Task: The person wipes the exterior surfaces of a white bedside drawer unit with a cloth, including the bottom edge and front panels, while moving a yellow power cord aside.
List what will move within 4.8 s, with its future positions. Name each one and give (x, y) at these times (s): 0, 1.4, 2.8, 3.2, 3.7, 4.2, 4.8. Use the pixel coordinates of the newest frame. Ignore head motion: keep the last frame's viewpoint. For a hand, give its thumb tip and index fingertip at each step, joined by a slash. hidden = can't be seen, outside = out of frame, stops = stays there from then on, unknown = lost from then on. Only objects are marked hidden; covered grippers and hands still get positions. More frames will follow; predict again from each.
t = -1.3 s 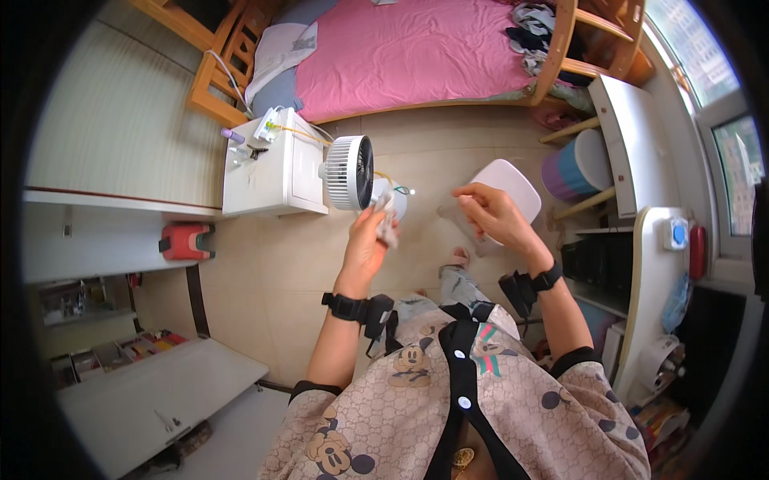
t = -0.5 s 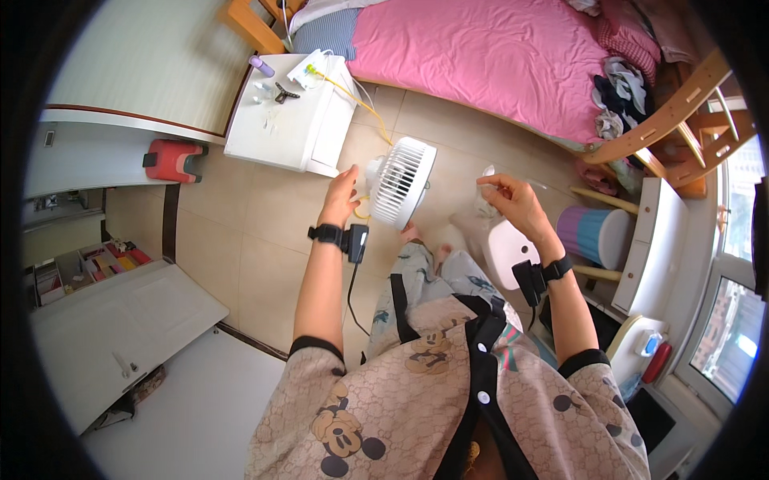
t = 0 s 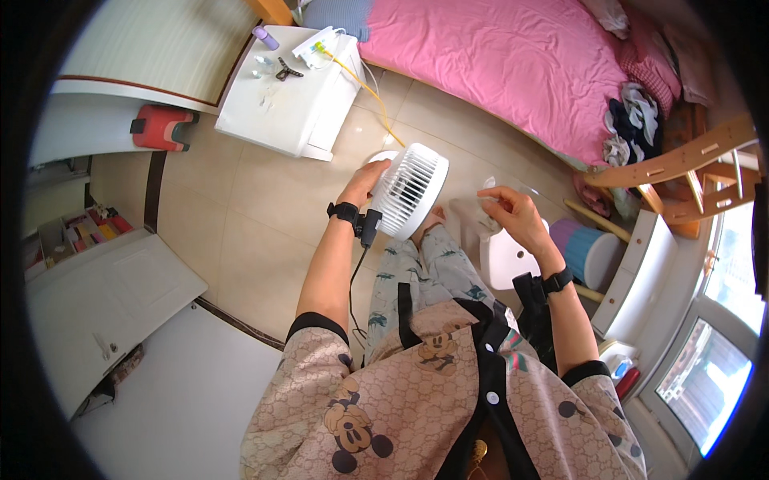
white wiping cloth: (488, 204) (452, 197) (388, 143) (411, 107) (371, 118) (357, 105) (394, 90)
white pedestal fan: (405, 192) (273, 274) (269, 269) stops
left hand: (387, 160)/(388, 165) (246, 295)/(258, 289) (388, 153)/(385, 134) (397, 112)/(408, 115) (356, 122)/(367, 119) (342, 109)/(352, 104) (379, 93)/(385, 92)
right hand: (486, 205)/(482, 196) (457, 188)/(446, 173) (387, 130)/(406, 139) (425, 89)/(436, 97) (414, 68)/(414, 75) (391, 64)/(390, 70) (395, 77)/(395, 79)

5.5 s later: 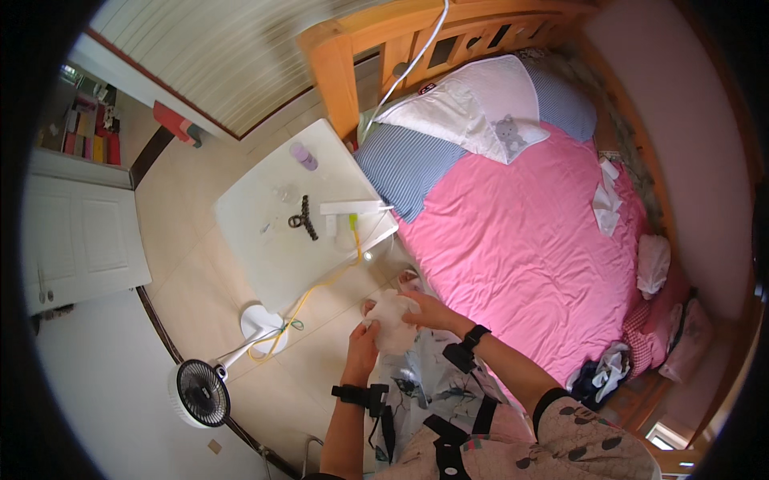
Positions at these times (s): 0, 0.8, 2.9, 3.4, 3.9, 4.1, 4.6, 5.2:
white wiping cloth: (392, 319) (404, 287) (364, 290) (361, 271) (332, 279) (331, 278) (343, 259) (354, 263)
left hand: (375, 320)/(382, 314) (394, 285)/(398, 282) (361, 288)/(364, 288) (348, 268)/(353, 266) (324, 282)/(326, 275) (322, 281)/(323, 273) (335, 268)/(335, 258) (352, 268)/(352, 262)
right hand: (402, 318)/(399, 300) (415, 286)/(413, 279) (438, 238)/(430, 240) (449, 237)/(436, 241) (446, 240)/(434, 241) (450, 250)/(437, 250) (429, 253)/(417, 255) (416, 264)/(407, 267)

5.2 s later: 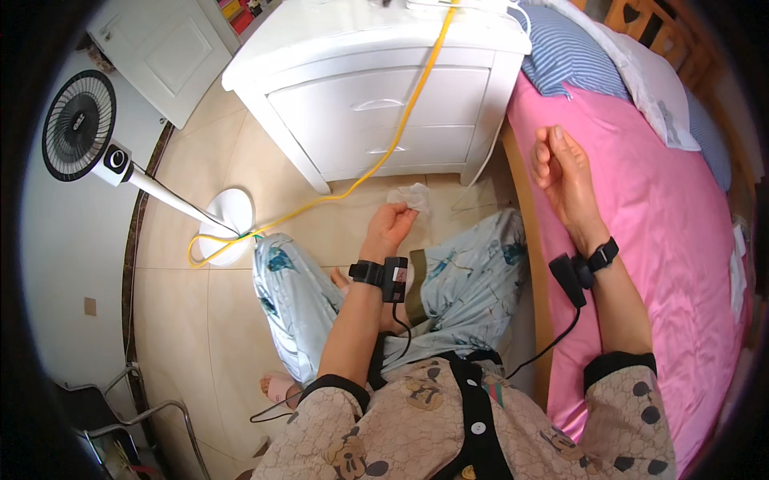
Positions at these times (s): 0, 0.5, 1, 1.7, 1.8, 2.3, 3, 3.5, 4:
white wiping cloth: (410, 197) (398, 178) (441, 183) (451, 183) (450, 183) (453, 185) (456, 177) (443, 179) (450, 182)
left hand: (402, 201)/(408, 195) (389, 174)/(393, 174) (437, 185)/(437, 180) (442, 174)/(439, 174) stops

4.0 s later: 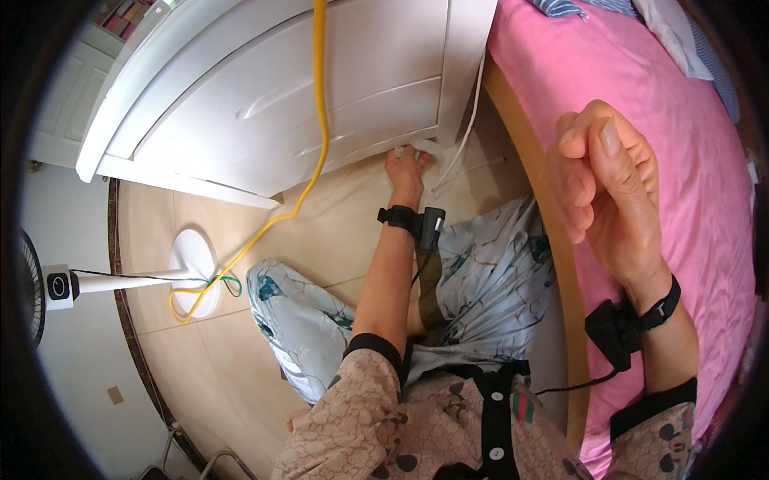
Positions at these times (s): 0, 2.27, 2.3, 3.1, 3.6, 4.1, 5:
white wiping cloth: (422, 150) (430, 132) (425, 133) (406, 138) (414, 143) (412, 150) (418, 142)
left hand: (411, 144)/(408, 138) (415, 140)/(412, 133) (410, 143)/(407, 135) (411, 148)/(408, 152) (407, 150)/(408, 150) (415, 162)/(416, 158) (418, 148)/(429, 136)
right hand: (609, 119)/(573, 161) (600, 121)/(557, 159) (599, 122)/(556, 159) (606, 124)/(566, 158) (601, 118)/(557, 144) (601, 115)/(558, 141) (603, 124)/(560, 148)

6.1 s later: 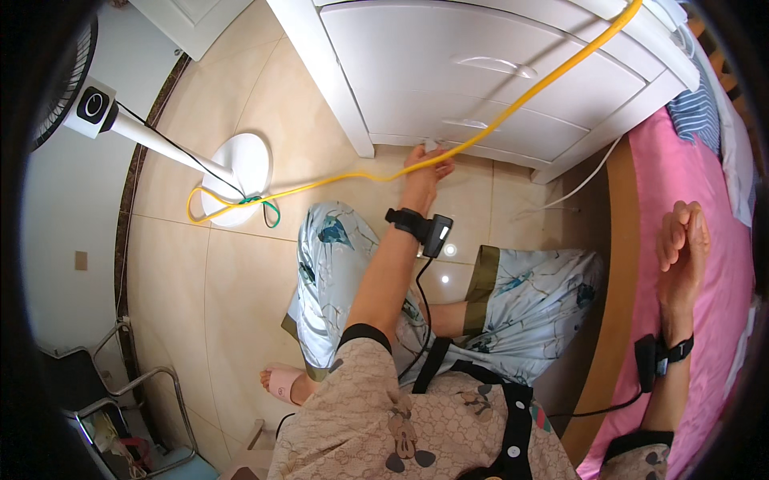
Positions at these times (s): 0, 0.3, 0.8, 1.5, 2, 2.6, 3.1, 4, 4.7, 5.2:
white wiping cloth: (431, 146) (396, 145) (511, 154) (484, 191) (518, 210) (452, 199) (433, 148) (262, 206) outside outside
yellow power cord: (469, 143) (469, 143) (469, 143) (527, 160) (550, 203) (560, 163) outside (448, 153) outside outside
left hand: (433, 146)/(433, 146) (404, 143)/(404, 145) (510, 154)/(509, 154) (463, 201)/(469, 191) (532, 229)/(532, 227) (450, 202)/(452, 197) (395, 157)/(422, 137) (270, 209)/(270, 208) outside outside
right hand: (697, 209)/(679, 220) (697, 212)/(679, 222) (693, 207)/(673, 215) (573, 148)/(556, 140) (581, 196)/(565, 189) (683, 171)/(668, 161) (668, 234)/(645, 151) (688, 179)/(654, 180) (729, 197)/(714, 145) (714, 158)/(686, 113)

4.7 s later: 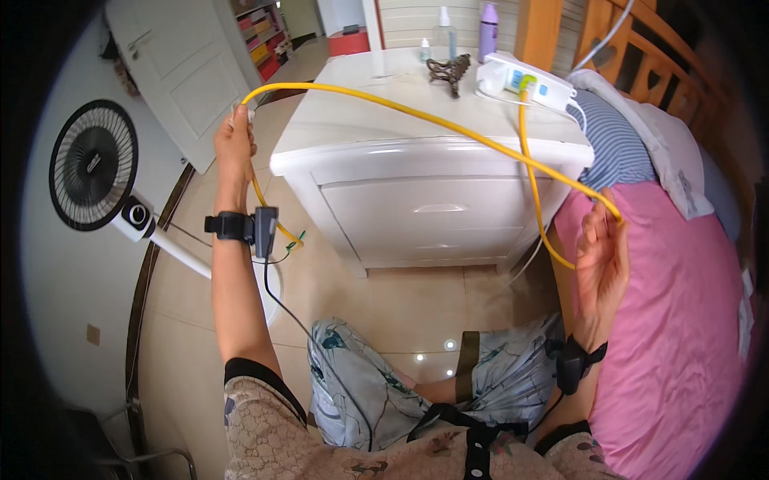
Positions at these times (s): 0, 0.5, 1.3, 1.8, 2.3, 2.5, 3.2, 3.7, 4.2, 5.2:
white wiping cloth: (242, 114) (268, 121) (331, 142) (497, 137) (482, 79) (475, 55) (450, 69) (427, 274) (481, 264) (484, 271)
yellow power cord: (427, 118) (460, 121) (467, 130) (485, 100) (483, 70) (487, 55) (471, 71) (275, 221) stops
left hand: (245, 106)/(253, 118) (265, 143)/(267, 131) (317, 154)/(346, 108) (474, 138)/(519, 115) (474, 87)/(496, 77) (478, 53)/(491, 54) (460, 69)/(467, 65) (434, 275)/(438, 270) (480, 270)/(482, 264) (484, 266)/(485, 265)
right hand: (629, 228)/(607, 197) (613, 205)/(585, 181) (616, 191)/(593, 167) (597, 196)/(574, 167) (597, 202)/(584, 171) (585, 205)/(571, 175) (558, 221)/(540, 202) (526, 280)/(516, 275) (542, 302)/(536, 305) (548, 301)/(539, 304)

